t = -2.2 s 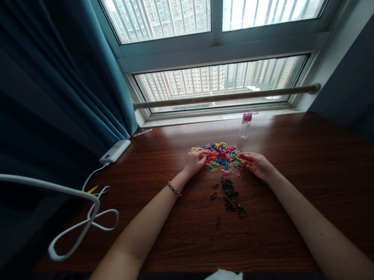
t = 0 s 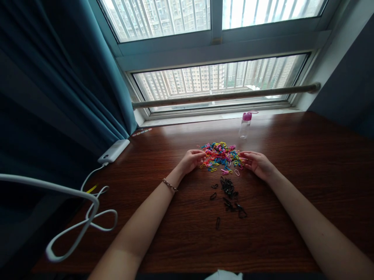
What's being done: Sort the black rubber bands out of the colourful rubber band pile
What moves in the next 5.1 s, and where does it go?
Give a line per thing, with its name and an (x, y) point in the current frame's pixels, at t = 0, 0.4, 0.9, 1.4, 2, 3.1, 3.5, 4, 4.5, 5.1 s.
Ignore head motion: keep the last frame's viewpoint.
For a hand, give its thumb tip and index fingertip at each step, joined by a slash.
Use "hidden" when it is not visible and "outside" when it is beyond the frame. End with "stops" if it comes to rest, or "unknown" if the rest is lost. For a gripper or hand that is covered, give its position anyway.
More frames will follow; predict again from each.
black rubber band: hidden hidden hidden hidden hidden hidden hidden hidden (236, 159) (229, 172)
left hand: (206, 155)/(206, 156) (212, 175)/(214, 174) (207, 155)/(207, 159) (199, 147)/(200, 152) (200, 147)/(200, 153) (213, 159)/(212, 162) (214, 162)/(214, 163) (214, 161)/(215, 160) (218, 167)/(221, 166) (218, 166)/(219, 166)
right hand: (244, 156)/(243, 153) (242, 156)/(240, 155) (235, 162)/(231, 162) (236, 161)/(232, 163) (240, 158)/(234, 156) (242, 156)/(239, 155) (244, 156)/(242, 156) (242, 160)/(241, 161) (236, 158)/(237, 158) (232, 168)/(232, 174)

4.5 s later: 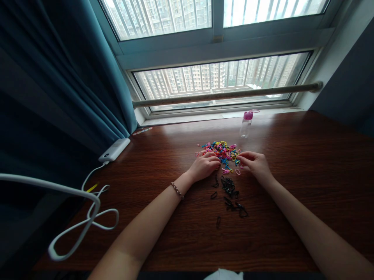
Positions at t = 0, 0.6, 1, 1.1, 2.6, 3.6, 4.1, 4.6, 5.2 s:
black rubber band: (237, 159) (230, 171) (223, 178) (223, 178) (223, 178) (223, 178) hidden hidden hidden
left hand: (219, 166)/(222, 166) (219, 166)/(220, 166) (219, 167)/(218, 164) (219, 165)/(218, 163) (220, 174)/(221, 169) (212, 162)/(212, 162) (218, 170)/(219, 166) (213, 160)/(216, 156) (218, 164)/(223, 155)
right hand: (237, 157)/(238, 158) (233, 167)/(233, 173) (236, 158)/(231, 150) (236, 157)/(230, 149) (236, 150)/(232, 149) (234, 172)/(231, 172) (227, 173)/(223, 170) (230, 157)/(228, 158) (233, 153)/(226, 150)

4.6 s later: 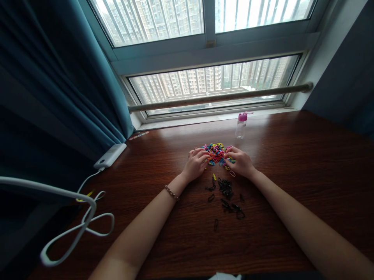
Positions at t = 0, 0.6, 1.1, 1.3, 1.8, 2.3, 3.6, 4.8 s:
left hand: (209, 162)/(213, 158) (215, 166)/(220, 157) (212, 162)/(215, 155) (208, 158)/(208, 155) (217, 170)/(218, 172) (206, 154)/(207, 149) (208, 157)/(209, 155) (210, 160)/(210, 160)
right hand: (226, 159)/(224, 159) (229, 154)/(223, 152) (231, 151)/(225, 149) (233, 150)/(229, 147) (232, 148)/(233, 147) (223, 168)/(223, 170) (216, 163)/(215, 154) (222, 159)/(227, 178)

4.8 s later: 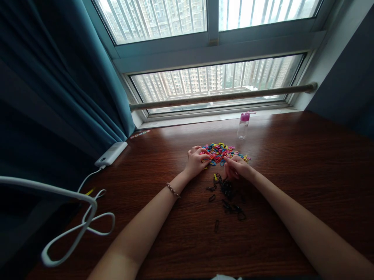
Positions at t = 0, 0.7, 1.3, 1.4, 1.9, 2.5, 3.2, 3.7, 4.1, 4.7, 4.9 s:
yellow rubber band: (216, 177) (216, 177) (216, 177) (216, 177) (216, 177) (216, 177) (217, 176) (204, 157) hidden hidden hidden
left hand: (211, 160)/(211, 160) (210, 161)/(212, 160) (207, 156)/(208, 156) (206, 155)/(206, 155) (205, 156)/(207, 155) (220, 172)/(221, 166) (216, 176)/(216, 175) (205, 157)/(205, 157) (202, 154)/(203, 148) (201, 153)/(203, 150) (201, 154)/(203, 152)
right hand: (223, 159)/(229, 178) (221, 159)/(218, 150) (230, 150)/(226, 148) (232, 149)/(230, 148) (233, 149)/(233, 147) (235, 148)/(232, 148) (225, 174)/(219, 174) (227, 190)/(222, 193) (221, 176)/(219, 180) (229, 152)/(227, 160) (233, 150)/(229, 156)

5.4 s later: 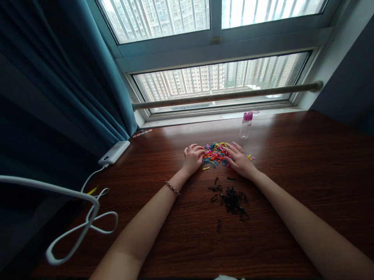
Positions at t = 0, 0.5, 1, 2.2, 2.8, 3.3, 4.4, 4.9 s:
left hand: (203, 154)/(206, 154) (204, 156)/(203, 155) (202, 153)/(202, 153) (198, 151)/(200, 151) (198, 151)/(201, 151) (211, 157)/(212, 156) (203, 150)/(204, 151) (206, 153)/(209, 152)
right hand: (226, 157)/(223, 149) (227, 155)/(225, 148) (224, 159)/(221, 152) (229, 189)/(225, 188) (234, 150)/(232, 153) (230, 152)/(226, 145) (238, 148)/(232, 161) (235, 148)/(228, 149)

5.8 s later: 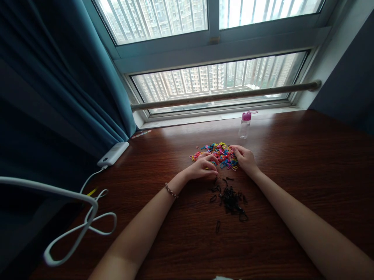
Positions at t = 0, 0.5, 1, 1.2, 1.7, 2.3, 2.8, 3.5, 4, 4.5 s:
black rubber band: (218, 173) (219, 181) (219, 181) (219, 181) (219, 181) (219, 181) (219, 181) (219, 181) (219, 181) hidden
left hand: (218, 175)/(217, 175) (210, 156)/(211, 157) (214, 161)/(214, 154) (213, 160)/(214, 153) (217, 162)/(219, 151) (209, 155)/(212, 155) (206, 155)/(208, 155) (204, 153)/(206, 151) (206, 155)/(208, 155) (225, 180)/(231, 181)
right hand: (234, 148)/(229, 147) (231, 152)/(233, 147) (234, 149)/(232, 148) (231, 151)/(229, 151) (226, 157)/(224, 163) (230, 154)/(226, 153) (235, 150)/(236, 148) (233, 150)/(232, 150) (229, 153)/(227, 163) (243, 145)/(240, 154)

